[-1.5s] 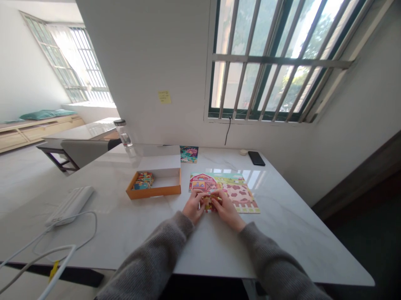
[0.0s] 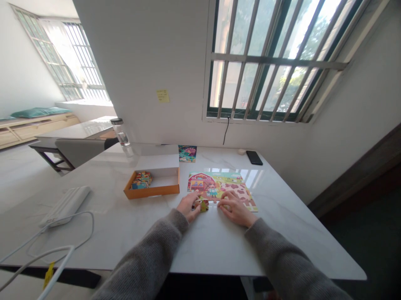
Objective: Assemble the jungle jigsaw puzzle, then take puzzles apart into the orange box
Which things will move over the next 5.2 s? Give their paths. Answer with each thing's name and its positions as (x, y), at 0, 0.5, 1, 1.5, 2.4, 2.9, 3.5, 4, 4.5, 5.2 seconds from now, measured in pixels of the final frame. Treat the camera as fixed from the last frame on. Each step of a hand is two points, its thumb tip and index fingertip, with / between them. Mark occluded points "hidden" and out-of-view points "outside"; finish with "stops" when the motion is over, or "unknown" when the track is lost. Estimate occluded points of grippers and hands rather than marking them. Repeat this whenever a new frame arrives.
farm jigsaw puzzle: (224, 187) (224, 187) (224, 187) (224, 187) (224, 187) (231, 186) (235, 188) stops
stack of puzzle pieces: (203, 204) (203, 203) (205, 202) (204, 201) (211, 199) (220, 194) (218, 196) (217, 195) (213, 195) (197, 208)
left hand: (199, 208)/(203, 201) (200, 205)/(203, 198) (203, 206)/(201, 206) (204, 210)/(203, 205) (197, 201)/(200, 193) (206, 212)/(208, 209) (206, 193)/(199, 184) (204, 179)/(202, 180) (204, 205)/(198, 204) (195, 213)/(196, 206)
right hand: (222, 207)/(218, 208) (226, 200)/(219, 198) (210, 204)/(201, 192) (210, 204)/(201, 193) (215, 201)/(210, 196) (224, 193)/(220, 187) (220, 195)/(216, 189) (220, 195)/(216, 190) (218, 195)/(214, 191) (204, 210)/(196, 202)

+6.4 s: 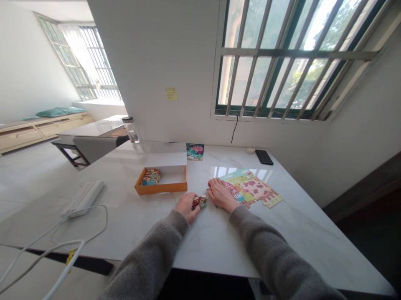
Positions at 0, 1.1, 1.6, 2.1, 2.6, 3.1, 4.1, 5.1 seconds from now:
farm jigsaw puzzle: (246, 187) (246, 189) (246, 189) (246, 189) (246, 189) (246, 189) (245, 190) (225, 188)
right hand: (210, 190)/(208, 188) (211, 197)/(208, 182) (208, 198)/(202, 197) (216, 212)/(211, 201) (212, 201)/(212, 200) (209, 203)/(206, 201) (239, 212)/(234, 210) (235, 202)/(236, 193)

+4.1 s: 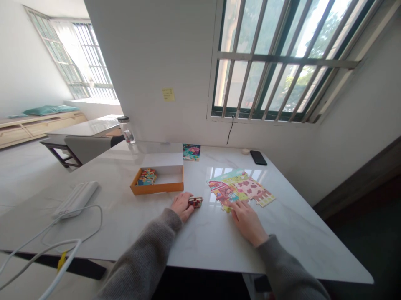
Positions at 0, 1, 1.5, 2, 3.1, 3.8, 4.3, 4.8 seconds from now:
farm jigsaw puzzle: (240, 189) (221, 187) (214, 187) stops
pink spotted puzzle piece: hidden hidden hidden (221, 204) (224, 197) (213, 201) hidden hidden
right hand: (234, 210)/(229, 209) (230, 201)/(232, 193) (224, 212)/(216, 207) (222, 211)/(218, 207) (229, 198)/(229, 202) (213, 206)/(210, 194) (202, 207)/(194, 204) (216, 193)/(211, 193)

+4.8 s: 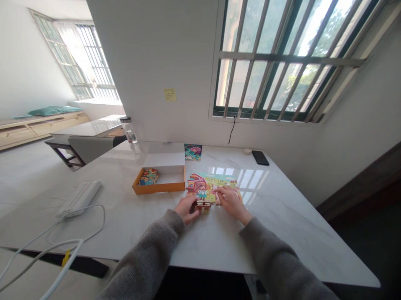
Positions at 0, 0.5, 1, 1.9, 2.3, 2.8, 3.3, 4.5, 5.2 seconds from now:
green puzzle piece: (212, 178) (211, 175) (207, 174) (218, 171) (215, 185) hidden hidden hidden hidden
right hand: (218, 194)/(213, 193) (213, 178)/(209, 175) (213, 176)/(210, 174) (217, 168)/(216, 166) (217, 184)/(219, 184) (212, 205)/(215, 207) (209, 208)/(212, 207) (216, 187)/(217, 191) (209, 213)/(210, 210)

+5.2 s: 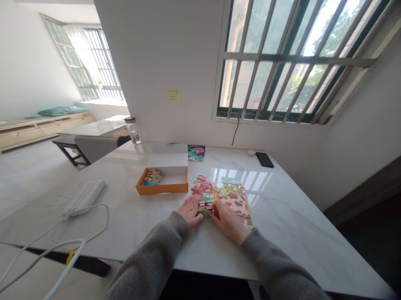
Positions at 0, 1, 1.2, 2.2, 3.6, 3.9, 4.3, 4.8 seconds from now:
farm jigsaw puzzle: (222, 195) (222, 195) (222, 195) (234, 197) stops
stack of puzzle pieces: (206, 208) (220, 201) (220, 202) (220, 203) (218, 201) stops
left hand: (199, 215)/(203, 203) (201, 209)/(205, 205) (202, 200)/(207, 195) (208, 175)/(207, 179) (209, 203)/(207, 205) (212, 206)/(209, 205) (201, 200)/(201, 188) (204, 188)/(200, 191)
right hand: (213, 215)/(214, 213) (225, 207)/(221, 198) (224, 208)/(220, 199) (224, 208)/(220, 201) (224, 205)/(219, 195) (221, 209)/(214, 196) (222, 204)/(219, 193) (220, 205)/(217, 194)

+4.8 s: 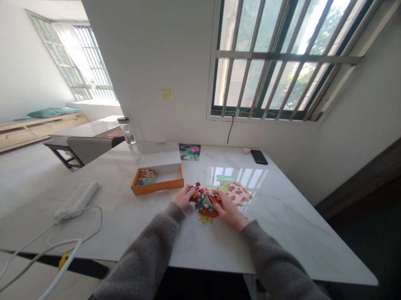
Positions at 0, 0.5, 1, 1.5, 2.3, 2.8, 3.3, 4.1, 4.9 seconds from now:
stack of puzzle pieces: (212, 197) (212, 197) (209, 200) (213, 196) (211, 197) (211, 196) (208, 198) (187, 198) (187, 197)
red barn puzzle pieces: hidden hidden hidden hidden hidden hidden (206, 191) (206, 192) (212, 181)
left hand: (198, 187)/(195, 190) (207, 202)/(204, 202) (207, 206)/(203, 201) (196, 213)/(198, 203) (205, 202)/(202, 203) (203, 203)/(199, 204) (205, 206)/(202, 209) (185, 203)/(186, 193) (185, 204)/(187, 190)
right hand: (214, 202)/(211, 192) (218, 199)/(214, 189) (214, 208)/(209, 192) (217, 202)/(214, 190) (215, 203)/(212, 189) (217, 202)/(212, 189) (213, 208)/(207, 191) (213, 190)/(203, 187) (212, 182)/(211, 181)

